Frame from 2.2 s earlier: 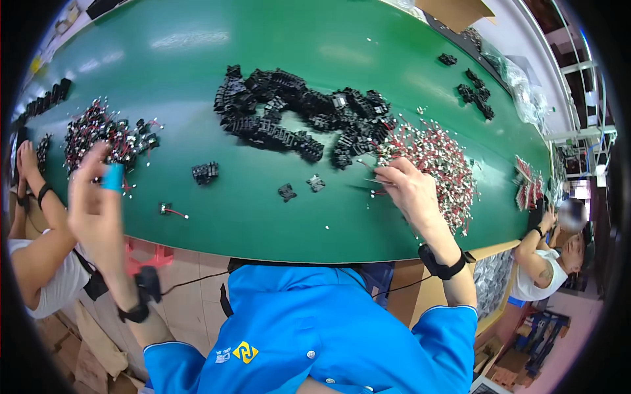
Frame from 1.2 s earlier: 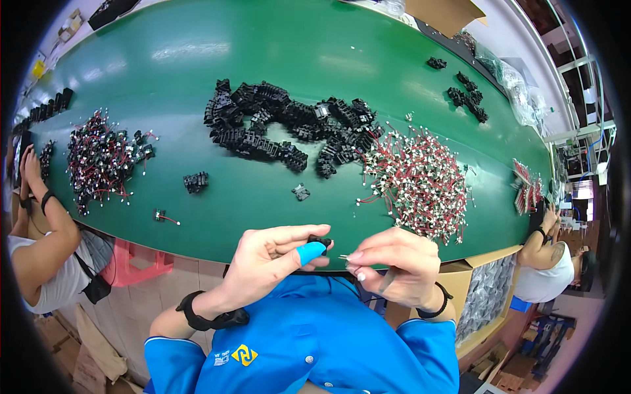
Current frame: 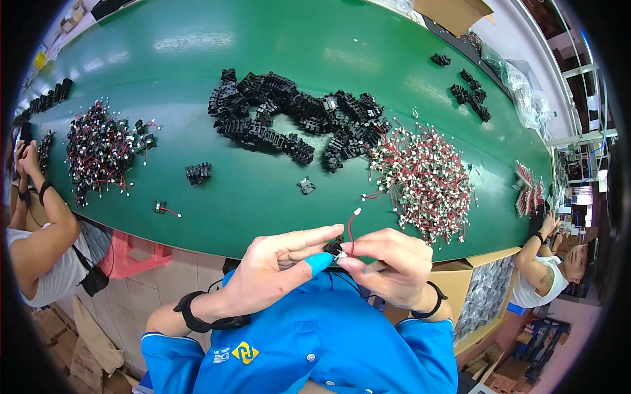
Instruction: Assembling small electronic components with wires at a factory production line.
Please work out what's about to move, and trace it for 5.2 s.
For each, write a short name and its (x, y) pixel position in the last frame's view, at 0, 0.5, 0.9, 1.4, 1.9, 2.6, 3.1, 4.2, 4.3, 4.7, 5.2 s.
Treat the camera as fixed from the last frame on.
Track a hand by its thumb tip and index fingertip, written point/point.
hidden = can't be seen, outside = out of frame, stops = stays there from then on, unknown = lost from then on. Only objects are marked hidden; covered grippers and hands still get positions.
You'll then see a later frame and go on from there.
metal tweezers: (379, 268) (369, 264) (374, 263) (361, 280) (348, 295) (352, 301) (373, 303) (344, 327) (345, 327) (350, 321) (317, 239)
small black plastic housing: (333, 248) (343, 242) (343, 239) (343, 241) (333, 244) (315, 311) (315, 319) (315, 326) (316, 326) (326, 324) (307, 214)
small circuit board with red wire: (350, 236) (370, 238) (369, 238) (370, 248) (368, 251) (335, 313) (336, 324) (335, 331) (335, 332) (345, 329) (328, 213)
left hand: (313, 263)/(334, 225) (322, 264)/(339, 224) (323, 262)/(339, 222) (318, 258)/(342, 220) (335, 259)/(348, 227) (314, 316)/(339, 303) (322, 333)/(341, 318) (317, 341)/(338, 330) (316, 342)/(338, 332) (321, 336)/(350, 334) (289, 217)/(325, 200)
right hand: (343, 261)/(349, 245) (341, 247)/(363, 250) (338, 246)/(360, 249) (344, 253)/(356, 248) (337, 274)/(345, 263) (362, 300)/(360, 287) (369, 313)/(358, 310) (369, 316)/(352, 315) (368, 314)/(351, 314) (364, 309)/(358, 309) (333, 252)/(329, 242)

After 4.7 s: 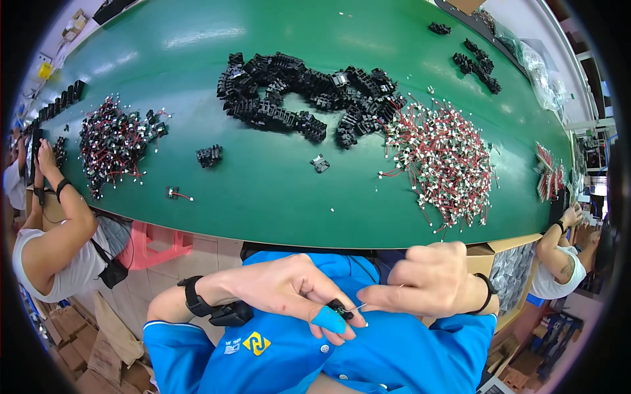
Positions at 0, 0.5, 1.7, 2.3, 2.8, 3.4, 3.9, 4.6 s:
metal tweezers: (363, 305) (329, 217) (309, 217) (329, 231) (402, 233) (447, 200) (400, 168) (475, 137)
small black plastic housing: (339, 309) (316, 190) (298, 190) (310, 183) (312, 192) hidden hidden hidden
small circuit board with red wire: (357, 314) (337, 186) (322, 188) (334, 181) (329, 193) hidden hidden hidden
left hand: (331, 321)/(362, 320) (294, 190)/(334, 173) (271, 192)/(318, 180) (282, 178)/(328, 171) (294, 185)/(328, 178) (133, 176)/(139, 159) (104, 151)/(90, 131) (306, 190)/(306, 152)
right hand: (378, 293)/(371, 293) (346, 230)/(341, 220) (331, 242)/(327, 199) (343, 227)/(347, 209) (384, 239)/(382, 231) (451, 197)/(443, 190) (402, 171)/(399, 162) (454, 151)/(450, 148)

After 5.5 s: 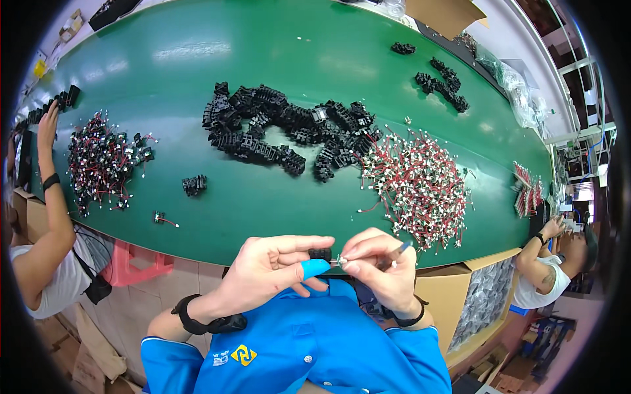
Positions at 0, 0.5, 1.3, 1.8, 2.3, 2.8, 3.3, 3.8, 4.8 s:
metal tweezers: (396, 253) (384, 270) (358, 314) (353, 319) (341, 317) (357, 309) (348, 310) (364, 301) (330, 319)
small black plastic housing: (320, 255) (320, 252) (328, 255) (328, 257) (330, 256) (329, 259) (318, 266) (315, 284) (304, 317)
small circuit board with red wire: (341, 261) (341, 259) (352, 282) (356, 285) (349, 283) (338, 281) (337, 291) (340, 296) (325, 334)
left hand: (311, 266)/(327, 239) (307, 258)/(324, 234) (307, 268)/(328, 233) (310, 268)/(328, 235) (302, 277)/(329, 237) (308, 278)/(329, 251) (319, 285)/(333, 257) (312, 295)/(328, 272) (298, 326)/(321, 310)
right hand: (345, 264)/(346, 254) (335, 265)/(341, 252) (323, 268)/(345, 265) (327, 269)/(346, 267) (315, 268)/(339, 264) (337, 269)/(342, 258) (332, 282)/(329, 272) (356, 297)/(352, 272) (368, 313)/(348, 306)

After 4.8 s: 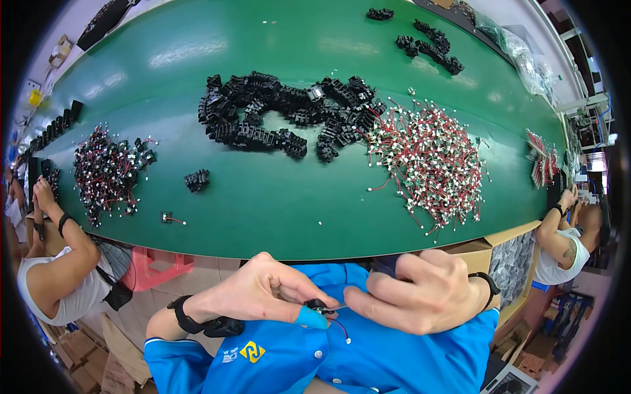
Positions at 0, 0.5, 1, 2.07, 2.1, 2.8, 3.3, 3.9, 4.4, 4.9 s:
metal tweezers: (341, 307) (344, 300) (369, 312) (290, 223) (290, 223) (301, 225) (380, 239) (376, 228) (239, 203) (224, 180)
small black plastic housing: (315, 306) (321, 301) (304, 250) (275, 206) (275, 207) (289, 209) (282, 226) (286, 225) hidden hidden
small circuit board with red wire: (338, 323) (343, 320) (332, 264) (285, 202) (285, 203) (304, 203) (310, 224) (303, 223) hidden hidden
stack of black plastic housings: (197, 180) (197, 180) (197, 180) (197, 180) (197, 180) (197, 180) (197, 180) (197, 180) (197, 180) (210, 198)
left hand: (308, 317)/(332, 298) (316, 312)/(335, 296) (302, 260)/(323, 246) (259, 212)/(277, 194) (259, 213)/(276, 195) (269, 207)/(292, 192) (286, 233)/(291, 215) (276, 221)/(292, 211) (104, 166)/(95, 148) (212, 223)/(194, 174)
right hand: (382, 298)/(359, 292) (380, 296)/(355, 278) (368, 315)/(367, 304) (310, 241)/(299, 208) (310, 241)/(298, 209) (319, 239)/(309, 207) (372, 239)/(360, 221) (362, 238)/(347, 222) (251, 218)/(246, 194) (218, 210)/(226, 190)

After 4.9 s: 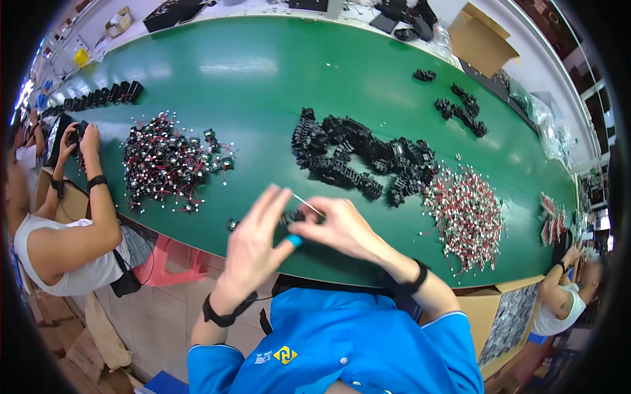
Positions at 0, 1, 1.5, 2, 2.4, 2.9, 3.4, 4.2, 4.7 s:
metal tweezers: (309, 205) (388, 234) (369, 242) (367, 252) (393, 256) (386, 260) (380, 264) (405, 260) (423, 231)
stack of black plastic housings: (293, 218) (340, 244) (335, 253) (348, 264) (353, 259) (365, 281) (346, 271) (347, 253) (372, 249)
small black plastic housing: hidden hidden hidden hidden (375, 264) (406, 247) stops
left hand: (290, 240)/(289, 193) (342, 256)/(347, 234) (342, 265)/(344, 241) (348, 274)/(351, 251) (347, 276)/(356, 245) (354, 285)/(361, 269) (346, 281)/(353, 262) (347, 253)/(352, 252) (367, 253)/(374, 239)
right hand: (299, 230)/(306, 213) (381, 248)/(389, 226) (364, 257)/(368, 252) (350, 276)/(363, 259) (373, 270)/(381, 257) (369, 294)/(375, 264) (374, 282)/(377, 255) (405, 275)/(407, 252) (433, 236)/(433, 228)

